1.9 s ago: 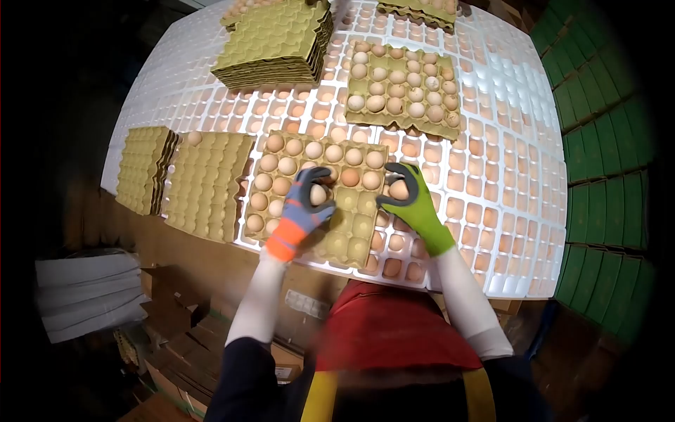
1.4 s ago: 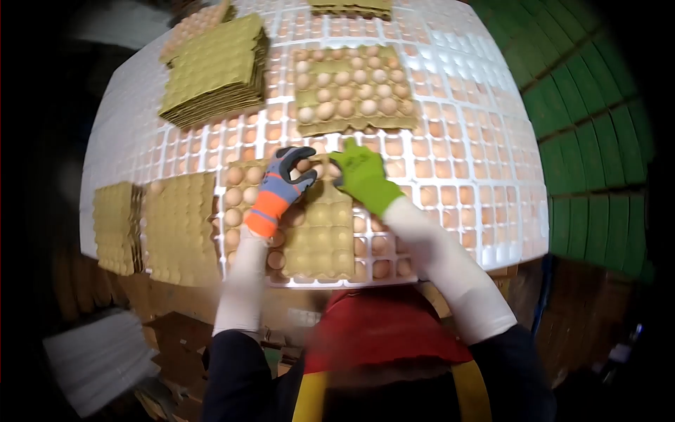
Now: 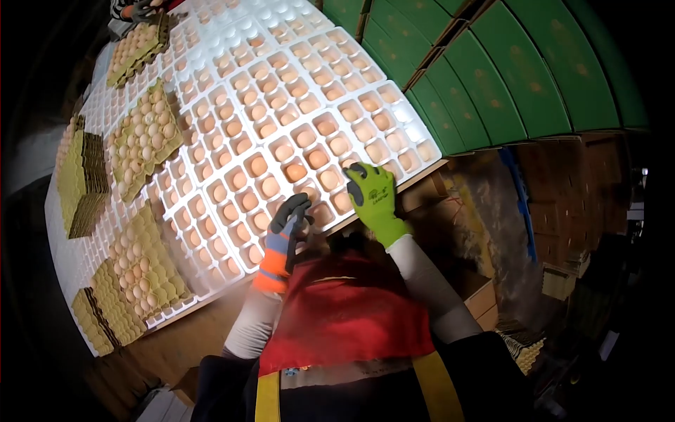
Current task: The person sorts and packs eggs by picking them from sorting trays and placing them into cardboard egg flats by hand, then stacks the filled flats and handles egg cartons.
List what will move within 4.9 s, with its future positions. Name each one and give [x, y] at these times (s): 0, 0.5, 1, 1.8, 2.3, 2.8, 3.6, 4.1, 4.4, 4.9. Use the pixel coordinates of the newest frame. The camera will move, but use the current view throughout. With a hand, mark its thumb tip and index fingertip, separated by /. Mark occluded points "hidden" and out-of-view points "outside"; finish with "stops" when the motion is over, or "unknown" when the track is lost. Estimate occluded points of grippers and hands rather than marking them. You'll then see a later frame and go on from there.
short stack of empty egg flats: [93, 322] [93, 322] [93, 322] [93, 322] [93, 322] [93, 322] [93, 322] [90, 324] [90, 318] [32, 233]
left hand: [300, 212]/[303, 197] [389, 147]/[393, 123] [321, 175]/[324, 156] [151, 319]/[145, 313] [145, 283]/[136, 276] [155, 328]/[144, 324] [105, 350]/[112, 352] [106, 348]/[106, 342] [99, 349]/[99, 342] [56, 283]/[53, 269]
right hand: [354, 184]/[348, 171] [409, 191]/[408, 180] [341, 191]/[337, 179] [154, 236]/[157, 223] [404, 127]/[430, 119] [168, 252]/[160, 242] [88, 302]/[83, 291] [84, 310]/[80, 292] [87, 315]/[86, 308] [40, 243]/[42, 214]

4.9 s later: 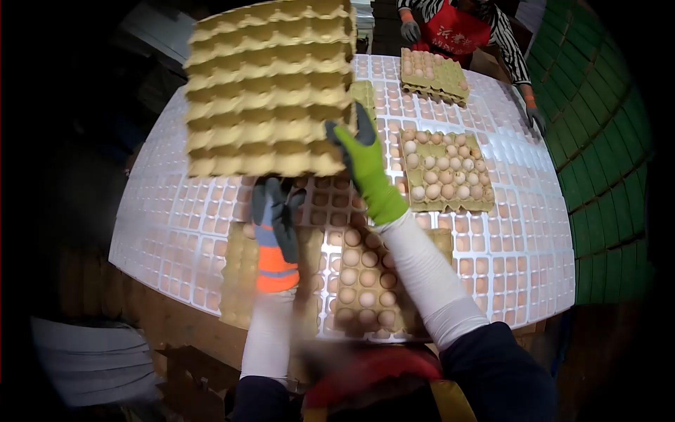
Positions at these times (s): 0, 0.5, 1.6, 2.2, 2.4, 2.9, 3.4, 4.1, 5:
short stack of empty egg flats: [272, 90] [321, 107] [324, 108] [324, 108] [324, 108] [324, 108] [324, 108] hidden hidden
cardboard flat filled with eggs: [446, 170] [446, 170] [446, 170] [456, 171] [497, 201] [447, 415] [421, 383] [417, 343] [428, 319]
left hand: [268, 194]/[269, 171] [309, 282]/[301, 271] [402, 185]/[389, 172] [425, 160]/[414, 151] [465, 179]/[459, 164] [447, 394]/[453, 385] [427, 367]/[427, 360] [422, 318]/[416, 321] [416, 312]/[420, 306]
right hand: [329, 126]/[348, 103] [359, 115]/[368, 115] [486, 165]/[487, 161] [492, 169]/[494, 177] [534, 221]/[531, 222] outside [410, 410]/[416, 415] [425, 366]/[423, 365] [440, 337]/[440, 335]

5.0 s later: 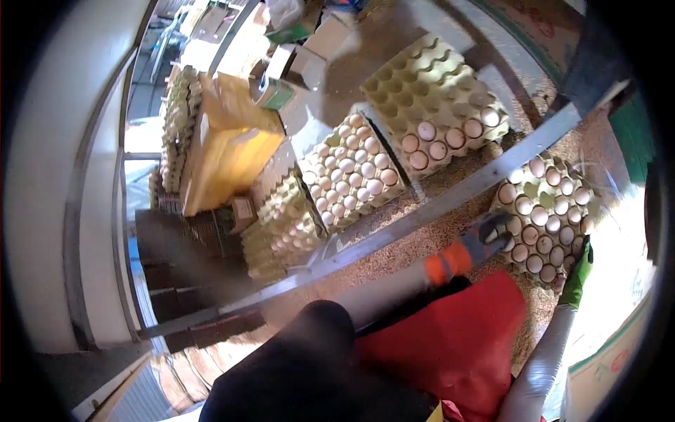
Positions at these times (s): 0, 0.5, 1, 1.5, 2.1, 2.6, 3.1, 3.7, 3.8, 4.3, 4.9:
egg: hidden hidden hidden [542, 217] [542, 217] [429, 170] [313, 139] hidden hidden hidden hidden
egg: [489, 117] [489, 117] [489, 117] [489, 117] [489, 117] [489, 117] [489, 117] [489, 117] [489, 117] [489, 125] [557, 170]
left hand: [497, 231]/[500, 209] [452, 242]/[458, 227] [486, 245]/[490, 223] [502, 221]/[510, 213] [523, 244]/[532, 230] [545, 227]/[553, 211] [313, 138]/[305, 131] [422, 140]/[423, 117] [428, 136]/[429, 115] [459, 147]/[455, 126] [457, 133]/[460, 116]
right hand: [585, 242]/[584, 234] [588, 250]/[585, 244] [588, 267]/[586, 258] [583, 282]/[585, 271] [589, 258]/[592, 249] [589, 260]/[593, 250] [595, 234]/[597, 221] [528, 215]/[531, 196] [508, 183]/[508, 163] [496, 141]/[501, 126] [468, 134]/[475, 121]

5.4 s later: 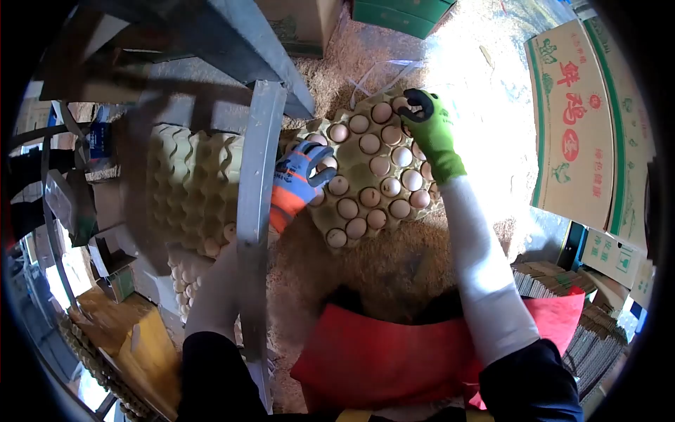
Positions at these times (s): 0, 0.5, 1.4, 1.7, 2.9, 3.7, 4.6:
pale green cardboard egg flat: [198, 188] [198, 188] [198, 188] [198, 188] [198, 187] [194, 191] [237, 204]
egg: hidden hidden [236, 238] [349, 188] hidden hidden hidden
left hand: [332, 171]/[331, 152] [354, 198]/[364, 184] [210, 255]/[209, 236] [209, 252]/[204, 232] [193, 232]/[196, 233] [213, 254]/[200, 240] [222, 284]/[219, 274]
right hand: [402, 110]/[406, 93] [353, 145]/[342, 122] [251, 241]/[245, 222] [344, 202]/[358, 177] [233, 252]/[222, 236] [222, 229]/[205, 213] [290, 283]/[279, 271]

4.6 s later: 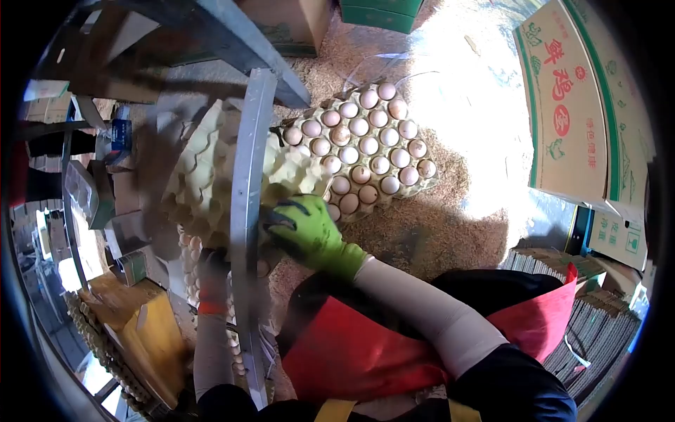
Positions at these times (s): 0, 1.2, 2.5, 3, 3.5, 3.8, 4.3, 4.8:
pale green cardboard egg flat: [241, 179] [496, 92] [480, 77] stops
egg: hidden [431, 148] [449, 101] [466, 121] [468, 150] hidden hidden hidden
egg: hidden hidden hidden [390, 137] [403, 130] [436, 127] hidden hidden
left hand: [226, 261]/[224, 252] [331, 231]/[338, 213] [344, 159]/[343, 146] [388, 142]/[392, 129] [394, 138]/[395, 118] [432, 134]/[437, 114] [344, 135]/[344, 117] [292, 186]/[290, 170]
right hand: [279, 241]/[269, 228] [545, 114]/[540, 107] [443, 103]/[431, 105] [458, 112]/[435, 119] [445, 141]/[430, 135] [442, 140]/[438, 123] [487, 112]/[498, 104] [469, 97]/[475, 87]

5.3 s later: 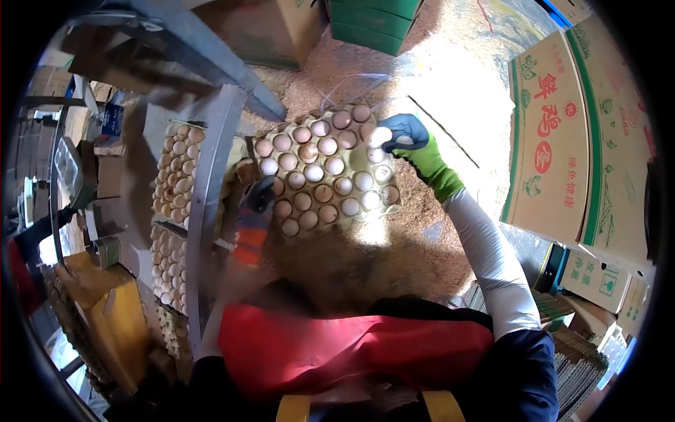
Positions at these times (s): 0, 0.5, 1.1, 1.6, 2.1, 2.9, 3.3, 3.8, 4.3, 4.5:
egg: [380, 136] [368, 139] [375, 153] [389, 148] hidden hidden hidden hidden hidden hidden
egg: hidden hidden hidden hidden hidden [382, 162] [383, 162] [374, 150] hidden hidden
left hand: [260, 198]/[260, 183] [274, 193]/[274, 178] [314, 185]/[317, 170] [273, 189]/[271, 175] [263, 198]/[261, 183] [278, 196]/[270, 173] [278, 192]/[272, 175] [272, 248]/[275, 234] [252, 192]/[246, 182] [279, 201]/[273, 191]
right hand: [386, 150]/[387, 129] [365, 152]/[362, 133] [376, 162]/[377, 145] [396, 156]/[394, 140] [464, 121]/[467, 115] [391, 152]/[374, 156] [390, 163]/[382, 151] [382, 146]/[384, 143] [370, 150]/[374, 151] [371, 158]/[373, 156]

